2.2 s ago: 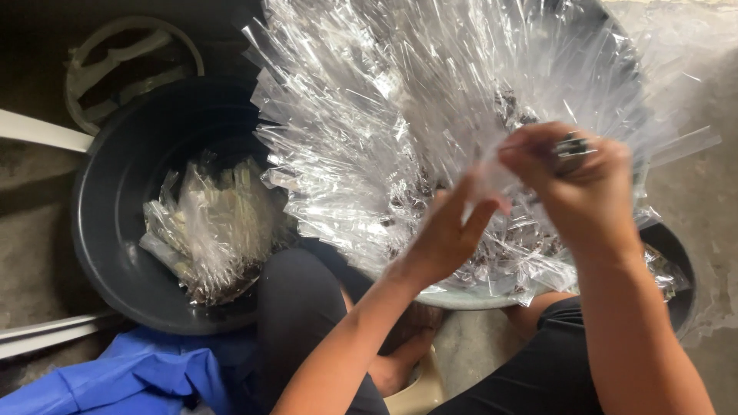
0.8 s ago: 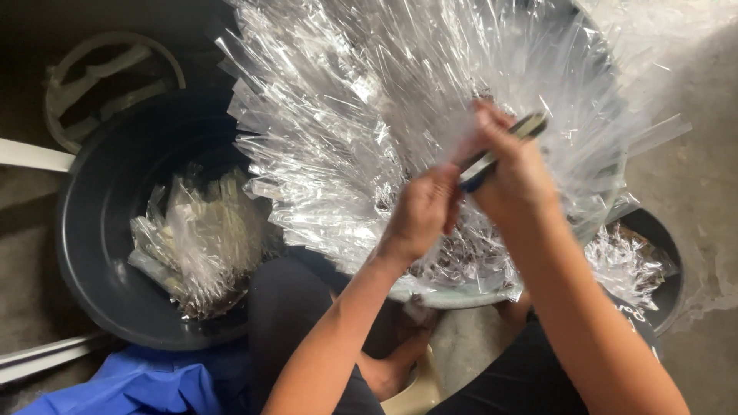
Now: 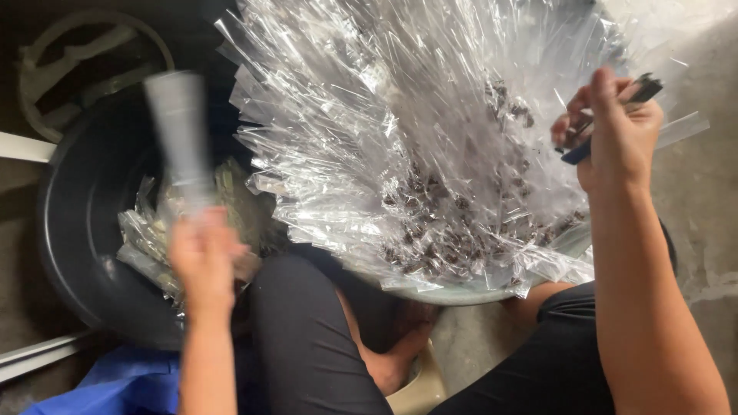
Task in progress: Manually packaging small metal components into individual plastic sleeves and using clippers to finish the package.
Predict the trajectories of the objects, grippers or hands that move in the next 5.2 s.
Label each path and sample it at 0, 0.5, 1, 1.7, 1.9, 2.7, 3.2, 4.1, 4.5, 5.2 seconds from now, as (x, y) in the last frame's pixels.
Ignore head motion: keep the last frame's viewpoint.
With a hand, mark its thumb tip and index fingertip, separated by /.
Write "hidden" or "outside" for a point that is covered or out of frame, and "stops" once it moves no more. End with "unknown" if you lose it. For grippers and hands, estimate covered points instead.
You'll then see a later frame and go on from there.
small metal stapler with blue tip: (609, 119) (475, 130) (594, 116) (564, 129) (532, 142) (540, 138) (500, 144) (384, 138) (429, 124) (525, 123)
bunch of clear plastic sleeves: (184, 167) (189, 227) hidden hidden hidden hidden hidden hidden hidden hidden
bunch of clear plastic sleeves: hidden hidden hidden (490, 157) (471, 162) (477, 184) (449, 185) (183, 246) hidden hidden
left hand: (211, 218)/(217, 216) (217, 230)/(184, 222) (379, 119)/(381, 126) (457, 135)/(459, 135) (467, 147)/(462, 142) (480, 186)/(491, 199) (460, 190)/(463, 210) (216, 258)/(183, 254) (368, 225)/(360, 226) (412, 114)/(406, 82)
right hand: (606, 65)/(594, 100) (455, 140)/(457, 139) (544, 97)/(546, 93) (516, 116)/(523, 109) (479, 143)/(475, 131) (479, 148)/(497, 149) (497, 92)/(463, 137) (369, 151)/(373, 144) (403, 140)/(402, 134) (463, 125)/(455, 95)

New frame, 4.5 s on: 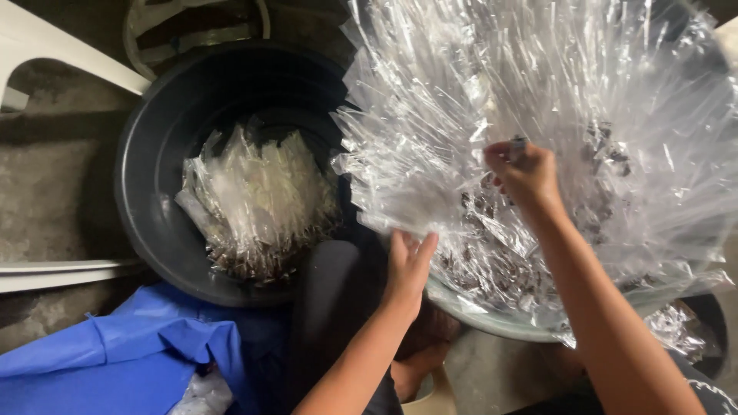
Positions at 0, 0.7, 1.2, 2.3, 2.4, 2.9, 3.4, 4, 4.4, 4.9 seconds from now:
small metal stapler with blue tip: (518, 150) (661, 178) (604, 195) (662, 196) outside (683, 199) (644, 205) (663, 193) (605, 196) (586, 176)
bunch of clear plastic sleeves: hidden (565, 197) (534, 189) (557, 228) (574, 220) (589, 210) (569, 215) (552, 220) (539, 211) (531, 234)
left hand: (432, 235)/(419, 233) (543, 140)/(546, 107) (550, 167)/(553, 143) (541, 281)/(511, 288) (489, 279)/(483, 272) (509, 162)/(513, 153) (542, 219)/(554, 223) (556, 216)/(557, 250) (544, 212)/(535, 238) (549, 244)/(546, 257)
right hand: (486, 159)/(486, 153) (593, 164)/(585, 132) (547, 177)/(551, 172) (601, 197)/(594, 192) (668, 195)/(678, 186) (616, 190)/(612, 178) (587, 202)/(574, 159) (628, 152)/(620, 131) (598, 154)/(563, 147) (578, 132)/(555, 184)

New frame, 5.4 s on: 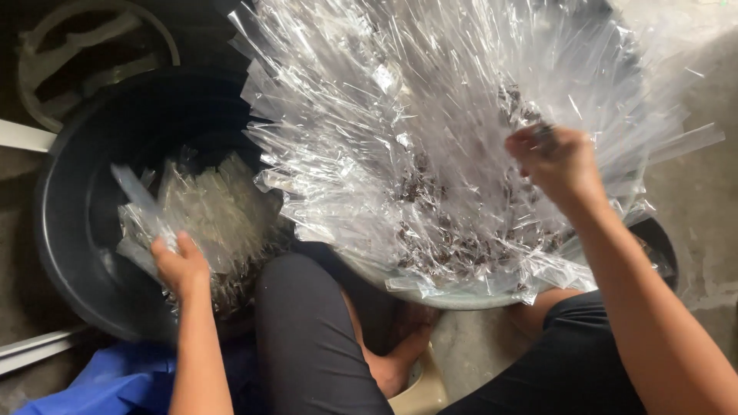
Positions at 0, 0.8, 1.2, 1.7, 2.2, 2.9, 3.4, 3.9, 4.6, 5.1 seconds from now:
small metal stapler with blue tip: (545, 141) (643, 127) (637, 138) (559, 152) (549, 152) (576, 130) (577, 131) (559, 149) (672, 125) outside
bunch of clear plastic sleeves: hidden hidden (531, 144) (489, 157) (488, 150) (496, 158) (493, 159) (488, 157) (536, 163) (625, 120)
left hand: (180, 235)/(159, 237) (471, 130)/(437, 126) (442, 85)/(448, 74) (456, 129)/(461, 117) (470, 154)/(473, 124) (481, 181)/(503, 143) (455, 174)/(477, 150) (487, 163)/(504, 139) (464, 148)/(476, 158) (430, 137)/(424, 120)
right hand: (511, 145)/(509, 141) (586, 106)/(594, 106) (568, 124)/(569, 117) (504, 154)/(501, 121) (504, 152)/(503, 127) (540, 115)/(529, 107) (535, 121)/(533, 115) (503, 160)/(496, 157) (609, 102)/(618, 107) (693, 85)/(702, 97)

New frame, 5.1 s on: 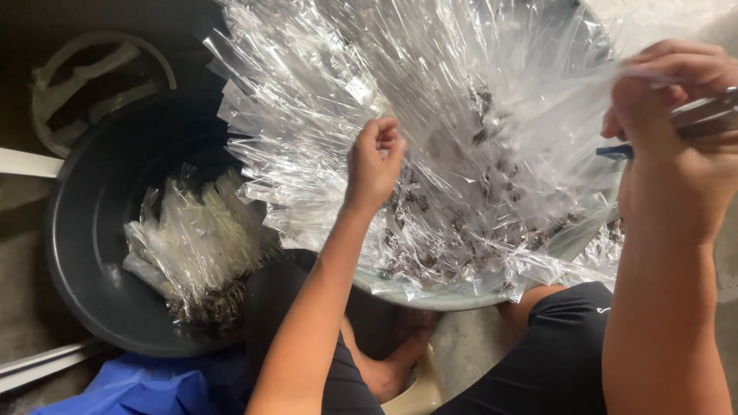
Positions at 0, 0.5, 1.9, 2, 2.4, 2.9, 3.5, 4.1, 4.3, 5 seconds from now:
small metal stapler with blue tip: (686, 122) (583, 138) (518, 134) (537, 121) (476, 133) (499, 126) (516, 130) (570, 128) (673, 131) (604, 137)
bunch of clear plastic sleeves: (565, 115) (506, 167) (456, 219) (440, 213) (185, 255) hidden hidden hidden hidden hidden
bunch of clear plastic sleeves: hidden hidden hidden hidden hidden hidden (449, 150) (484, 164) (561, 132) (499, 165)
left hand: (401, 142)/(396, 126) (432, 123)/(441, 108) (444, 246)/(433, 274) (395, 264)/(393, 282) (204, 283)/(187, 281) (323, 120)/(300, 100) (408, 95)/(396, 86) (474, 208)/(471, 212) (423, 179)/(422, 164) (452, 111)/(440, 103)
right hand: (621, 77)/(634, 88) (521, 146)/(518, 112) (512, 84)/(500, 136) (545, 70)/(519, 127) (451, 141)/(455, 133) (474, 137)/(476, 138) (456, 129)/(455, 125) (517, 120)/(523, 119) (622, 96)/(629, 109) (532, 142)/(539, 129)

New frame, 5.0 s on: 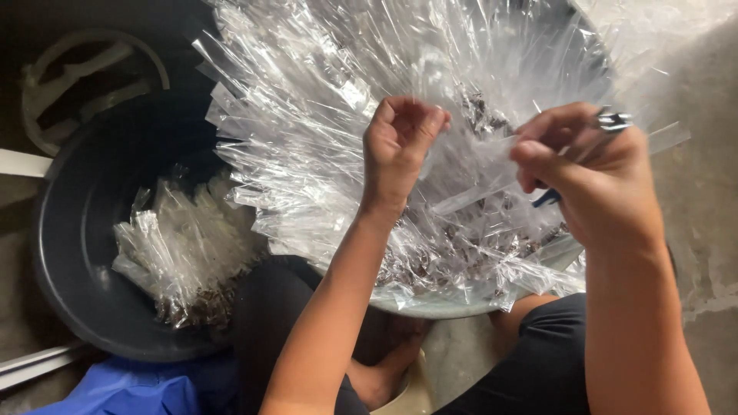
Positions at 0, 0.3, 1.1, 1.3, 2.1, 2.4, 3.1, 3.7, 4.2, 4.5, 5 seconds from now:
small metal stapler with blue tip: (588, 148) (546, 152) (560, 145) (570, 143) (554, 137) (492, 158) (531, 133) (568, 133) (613, 134) (610, 134) (551, 151)
bunch of clear plastic sleeves: (484, 173) (461, 170) (470, 176) (478, 177) (461, 169) (432, 173) (189, 175) (173, 236) hidden hidden hidden
bunch of clear plastic sleeves: hidden hidden hidden hidden hidden hidden hidden hidden hidden (523, 138) (470, 169)
left hand: (439, 117)/(428, 108) (463, 161)/(452, 140) (446, 180)/(474, 162) (444, 185)/(477, 170) (454, 183)/(460, 215) (433, 174)/(436, 200) (200, 230)/(214, 229) (187, 245)/(152, 238) (473, 120)/(420, 119) (392, 85)/(403, 84) (445, 155)/(443, 131)
right hand: (517, 151)/(524, 137) (486, 151)/(487, 157) (501, 139)/(508, 138) (508, 142)/(503, 115) (514, 102)/(523, 84) (496, 112)/(447, 120) (498, 109)/(506, 131) (409, 214)/(411, 218) (556, 113)/(552, 120) (546, 118)/(554, 126) (497, 135)/(500, 133)

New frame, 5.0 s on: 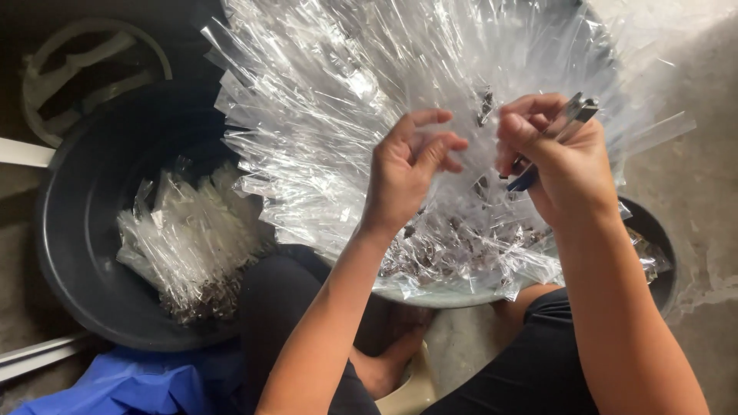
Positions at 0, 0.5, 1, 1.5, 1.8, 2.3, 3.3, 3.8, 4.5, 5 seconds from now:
small metal stapler with blue tip: (559, 136) (568, 117) (572, 115) (508, 150) (634, 118) (648, 117) (601, 129) (585, 140) (598, 137) (522, 151)
bunch of clear plastic sleeves: (479, 156) (476, 139) (459, 138) (460, 175) (511, 168) (545, 122) (504, 154) (505, 167) (503, 167) (465, 150)
left hand: (453, 142)/(451, 119) (437, 151)/(450, 145) (389, 122)/(416, 123) (450, 139)/(460, 97) (478, 241)/(475, 235) (468, 139)/(433, 148) (468, 177)/(478, 168) (453, 169)/(488, 152) (526, 183)/(530, 160) (461, 153)/(469, 186)
right hand: (506, 121)/(508, 120) (520, 112)/(522, 115) (525, 111)/(533, 110) (459, 162)/(459, 165) (562, 110)/(576, 110) (572, 102)/(591, 109) (547, 127)/(537, 113) (531, 157)/(503, 118) (517, 149)/(538, 142) (500, 114)/(481, 101)

